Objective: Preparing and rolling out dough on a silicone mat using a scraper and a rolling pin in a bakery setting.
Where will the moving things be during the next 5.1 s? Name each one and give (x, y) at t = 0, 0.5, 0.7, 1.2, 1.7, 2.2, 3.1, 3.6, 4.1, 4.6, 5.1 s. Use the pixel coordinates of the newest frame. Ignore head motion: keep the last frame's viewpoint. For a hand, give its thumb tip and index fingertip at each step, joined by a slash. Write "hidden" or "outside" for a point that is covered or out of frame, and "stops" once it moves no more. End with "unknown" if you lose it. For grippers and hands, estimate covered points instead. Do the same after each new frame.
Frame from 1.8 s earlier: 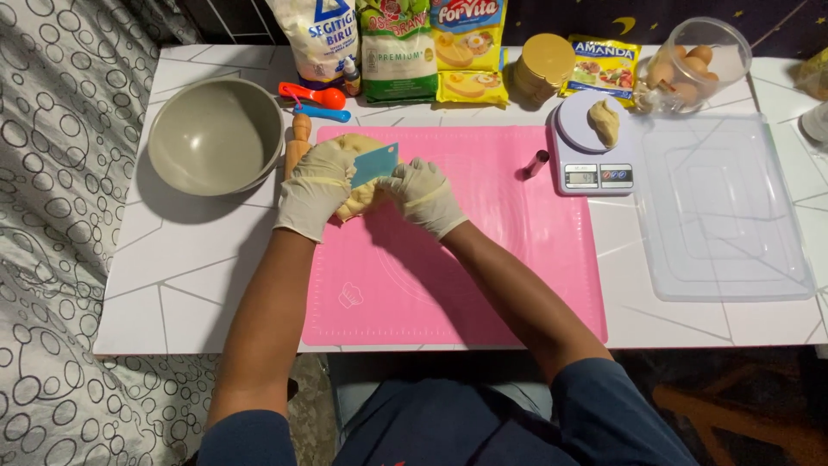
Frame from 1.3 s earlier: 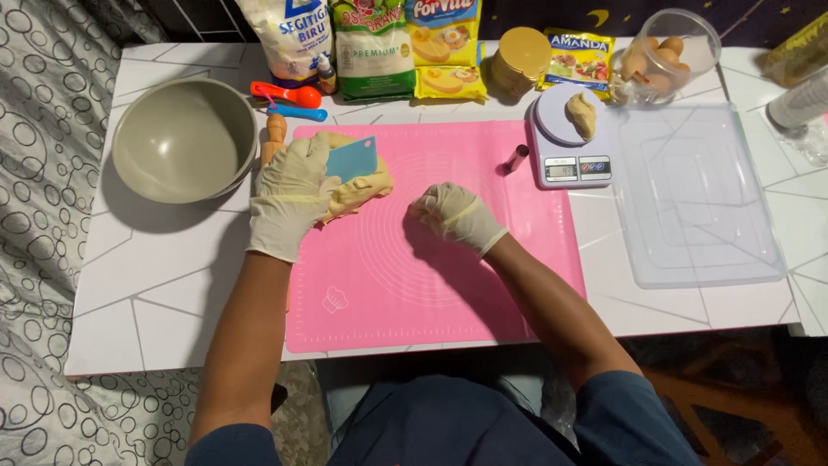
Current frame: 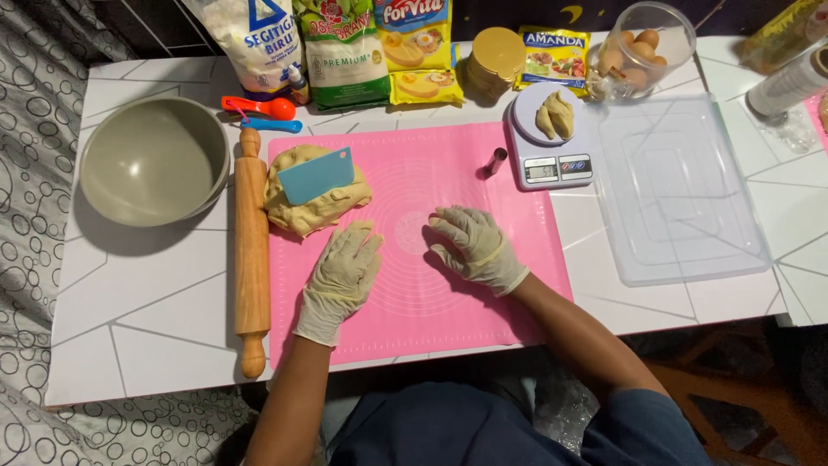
small piece of dough: (555, 116) (555, 116) (551, 115) (577, 107) (440, 226) (428, 247) (420, 245) (425, 247) (419, 248) (448, 237) (466, 239)
left hand: (378, 264)/(384, 238) (376, 258)/(382, 234) (375, 257)/(381, 232) (377, 257)/(383, 234) (374, 257)/(380, 233) (375, 258)/(380, 234) (376, 258)/(381, 232) (281, 274)/(231, 263) stops
right hand: (432, 244)/(427, 220) (514, 153)/(520, 140) (537, 113)/(560, 99) (567, 93)/(573, 93) (441, 236)/(435, 201) (429, 266)/(426, 241) (426, 275)/(413, 253) (423, 258)/(429, 227) (416, 267)/(410, 237) (451, 221)/(435, 220) (461, 223)/(455, 215)

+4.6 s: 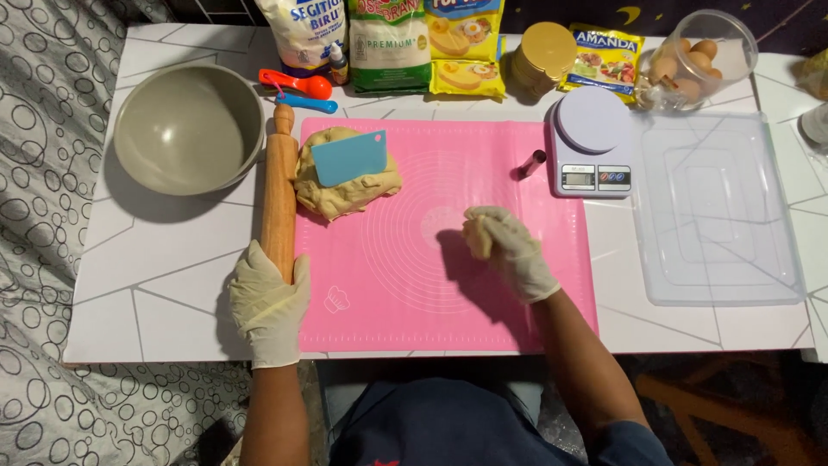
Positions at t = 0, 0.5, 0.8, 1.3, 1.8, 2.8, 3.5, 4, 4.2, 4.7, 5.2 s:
wooden rolling pin: (278, 224) (277, 222) (277, 222) (278, 223) (277, 223) (279, 222) (271, 221) (273, 223) (273, 223) (320, 239) (439, 242)
small piece of dough: (477, 237) (495, 241) (502, 256) (491, 234) (494, 253) hidden (447, 242) (458, 240) (442, 257) (446, 263) (446, 263)
left hand: (301, 256)/(251, 242) (303, 257)/(249, 243) (301, 257)/(249, 243) (301, 257)/(249, 243) (302, 256)/(249, 242) (303, 256)/(250, 241) (292, 260)/(248, 250) (298, 268)/(255, 260) (300, 271)/(254, 262) (313, 318)/(279, 281) (411, 263)/(415, 218)
right hand: (481, 221)/(464, 217) (491, 224)/(485, 214) (516, 217)/(493, 213) (478, 239)/(480, 220) (482, 237)/(482, 217) (441, 242)/(434, 227) (450, 268)/(437, 235) (455, 250)/(447, 225) (433, 280)/(423, 256) (476, 264)/(490, 217) (508, 254)/(511, 226)

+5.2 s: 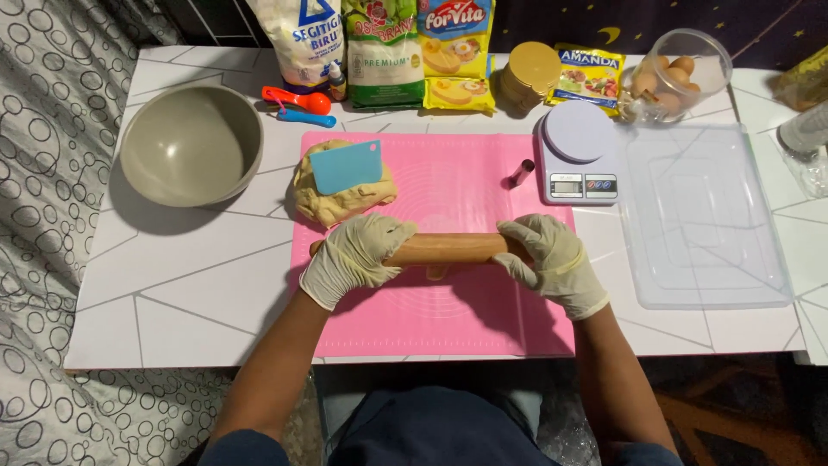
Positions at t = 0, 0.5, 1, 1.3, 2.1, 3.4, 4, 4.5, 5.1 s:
wooden rolling pin: (433, 249) (437, 269) (441, 288) (444, 301) (442, 299) (440, 250) (438, 234) (440, 248) (443, 272)
left hand: (407, 269)/(410, 226) (407, 261)/(398, 251) (413, 295)/(407, 263) (415, 314)/(409, 282) (414, 291)/(398, 258) (409, 224)/(401, 211) (417, 183)/(401, 150) (417, 227)/(412, 192) (415, 264)/(409, 231)
right hand: (499, 258)/(501, 231) (498, 269)/(499, 243) (493, 305)/(505, 270) (494, 315)/(507, 294) (498, 299)/(503, 275) (465, 246)/(471, 201) (456, 219)/(459, 178) (464, 254)/(473, 208) (492, 256)/(498, 215)

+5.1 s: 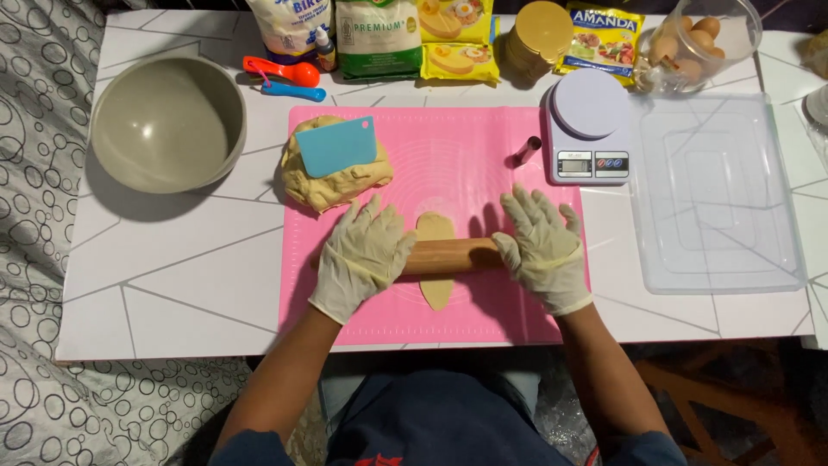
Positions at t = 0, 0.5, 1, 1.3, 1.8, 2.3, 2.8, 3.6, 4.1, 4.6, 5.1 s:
wooden rolling pin: (442, 256) (443, 279) (446, 312) (445, 313) (446, 273) (445, 251) (442, 230) (441, 206) (442, 207) (440, 204) (445, 234)
left hand: (413, 248)/(406, 212) (418, 283)/(407, 236) (421, 375)/(414, 300) (424, 368)/(413, 302) (426, 265)/(412, 217) (430, 222)/(410, 179) (431, 200)/(422, 151) (413, 160)/(423, 114) (417, 161)/(427, 116) (412, 154)/(423, 109) (437, 215)/(420, 175)
right hand: (494, 240)/(502, 197) (501, 282)/(498, 242) (527, 346)/(510, 312) (520, 344)/(510, 312) (498, 260)/(502, 229) (472, 254)/(484, 218) (467, 208)/(478, 184) (461, 167)/(470, 161) (462, 169)/(470, 157) (459, 165)/(469, 155) (467, 223)/(479, 195)

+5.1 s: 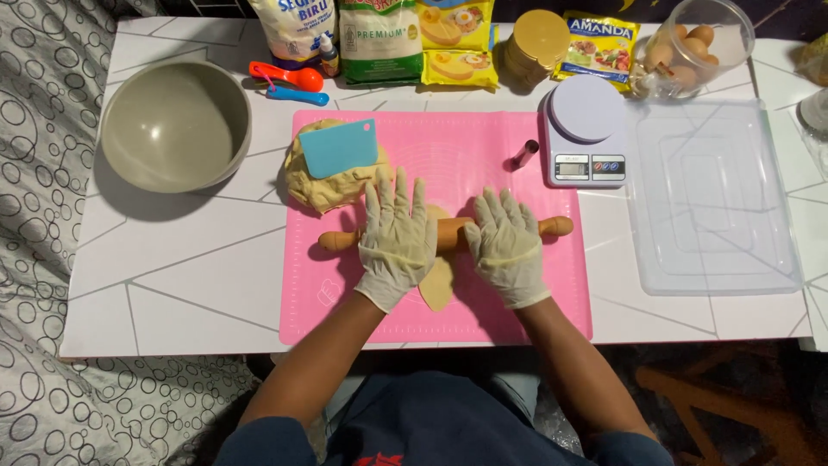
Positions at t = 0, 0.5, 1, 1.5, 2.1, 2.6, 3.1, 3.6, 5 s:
wooden rolling pin: (445, 234) (449, 250) (449, 270) (449, 310) (448, 276) (452, 244) (448, 214) (451, 237) (441, 290)
left hand: (438, 216)/(421, 176) (436, 253)/(421, 222) (423, 261)/(416, 223) (414, 338)/(411, 299) (433, 293)/(417, 235) (430, 211)/(412, 161) (388, 144)/(398, 102) (414, 200)/(412, 164) (399, 283)/(379, 273)
right hand: (467, 225)/(479, 198) (480, 258)/(484, 229) (490, 269)/(493, 231) (510, 349)/(505, 317) (486, 281)/(502, 234) (465, 252)/(475, 209) (455, 192)/(471, 162) (468, 242)/(472, 206) (489, 288)/(514, 274)

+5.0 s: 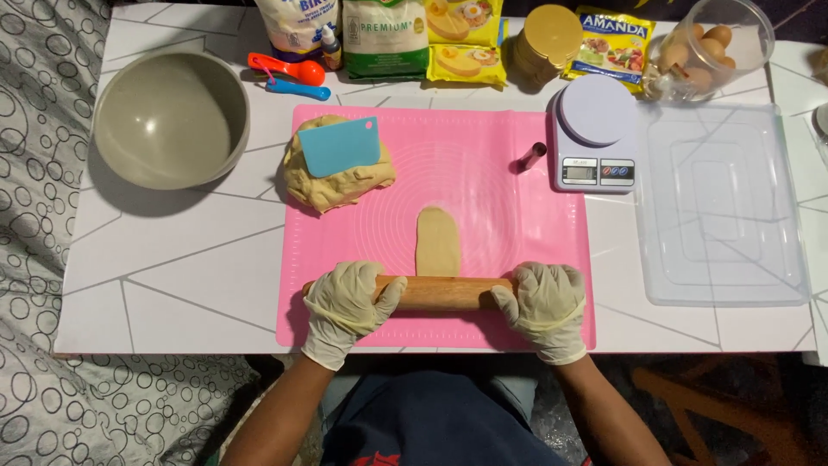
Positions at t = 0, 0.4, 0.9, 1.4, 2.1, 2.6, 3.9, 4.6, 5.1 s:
wooden rolling pin: (441, 293) (439, 287) (440, 273) (438, 267) (439, 267) (439, 285) (442, 273) (440, 301) (440, 296)
left hand: (398, 285)/(378, 274) (411, 302)/(397, 246) (411, 281)/(396, 233) (419, 293)/(405, 234) (419, 292)/(403, 235) (419, 335)/(405, 268) (410, 300)/(398, 243) (416, 339)/(393, 275) (418, 336)/(395, 264)
right hand: (491, 292)/(516, 277) (487, 292)/(503, 245) (488, 286)/(503, 238) (492, 277)/(502, 227) (490, 278)/(504, 229) (500, 306)/(504, 265) (502, 276)/(510, 231) (501, 317)/(508, 268) (497, 305)/(509, 257)

